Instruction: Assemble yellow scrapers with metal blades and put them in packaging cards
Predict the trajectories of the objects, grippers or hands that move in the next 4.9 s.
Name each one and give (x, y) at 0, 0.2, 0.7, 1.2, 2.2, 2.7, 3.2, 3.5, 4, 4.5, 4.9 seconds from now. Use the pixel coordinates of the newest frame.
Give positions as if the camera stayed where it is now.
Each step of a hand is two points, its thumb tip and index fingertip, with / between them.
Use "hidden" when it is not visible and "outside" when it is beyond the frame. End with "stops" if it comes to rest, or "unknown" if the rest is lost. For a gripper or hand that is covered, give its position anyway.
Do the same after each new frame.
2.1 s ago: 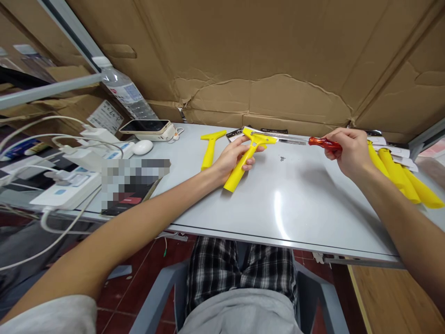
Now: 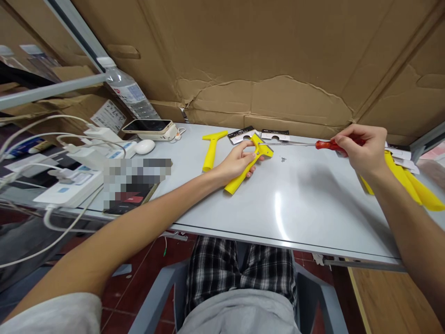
right hand: (338, 140)/(334, 143) (335, 142)/(332, 144) (335, 141)/(333, 144) (339, 138)/(337, 141) (331, 140)/(338, 134) (331, 141)/(326, 142) (327, 144)/(329, 145) (333, 135)/(337, 127) (335, 136)/(332, 138) (332, 140)/(328, 142) (334, 135)/(338, 127)

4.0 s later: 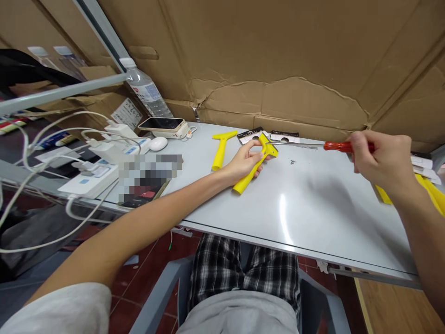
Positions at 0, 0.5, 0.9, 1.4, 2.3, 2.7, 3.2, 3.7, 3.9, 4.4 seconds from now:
red-handled screwdriver: (325, 146) (325, 146) (328, 143) (329, 141) (329, 140) (330, 141) (327, 141) (328, 140) (324, 143) (333, 142)
right hand: (350, 140)/(346, 142) (347, 144)/(342, 146) (350, 140)/(354, 131) (345, 149)/(346, 139) (350, 144)/(353, 132) (346, 149)/(357, 129) (346, 154)/(358, 124) (346, 151)/(353, 137) (357, 135)/(345, 139) (378, 126)/(364, 131)

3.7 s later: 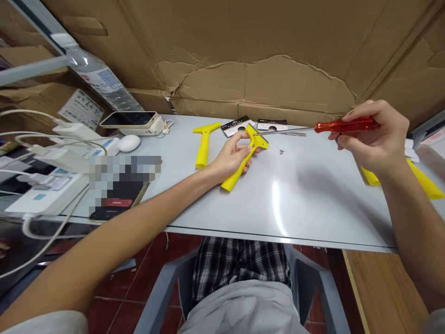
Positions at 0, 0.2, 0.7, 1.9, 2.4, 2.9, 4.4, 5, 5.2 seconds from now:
right hand: (334, 140)/(341, 123) (345, 121)/(332, 126) (366, 110)/(352, 116) unknown

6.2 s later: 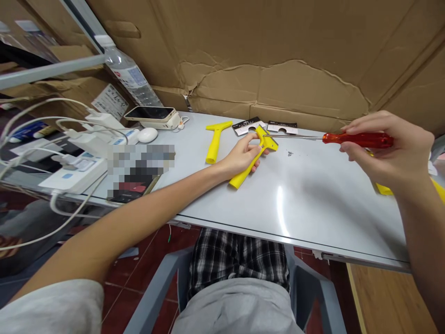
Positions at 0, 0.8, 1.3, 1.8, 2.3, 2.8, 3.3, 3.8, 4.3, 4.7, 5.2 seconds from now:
red-handled screwdriver: (324, 138) (324, 135) (329, 131) (329, 133) (328, 138) (326, 140) (327, 137) (328, 134) (323, 133) (320, 131) (321, 136)
right hand: (341, 151)/(347, 133) (349, 143)/(359, 120) (353, 141)/(380, 103) (355, 144)/(366, 124) (350, 142)/(361, 130) (341, 152)/(356, 134) unknown

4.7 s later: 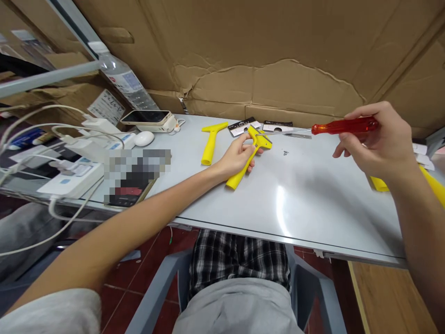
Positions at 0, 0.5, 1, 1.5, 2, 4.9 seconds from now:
red-handled screwdriver: (313, 130) (313, 135) (316, 133) (318, 132) (320, 133) (321, 138)
right hand: (338, 142)/(345, 118) (341, 135)/(342, 127) (341, 136)/(347, 123) (338, 136)/(357, 115) (336, 141)/(355, 126) (340, 139)/(346, 130)

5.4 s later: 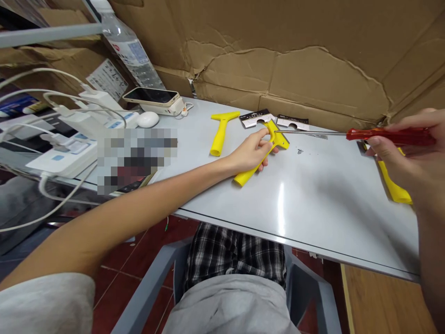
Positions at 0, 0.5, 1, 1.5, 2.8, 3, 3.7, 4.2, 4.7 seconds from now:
right hand: (363, 148)/(380, 132) (372, 144)/(375, 134) (386, 138)/(393, 125) (408, 128)/(385, 131) (379, 145)/(384, 126) (377, 149)/(398, 110) (394, 137)/(384, 132) (403, 133)/(389, 119) (375, 149)/(403, 122)

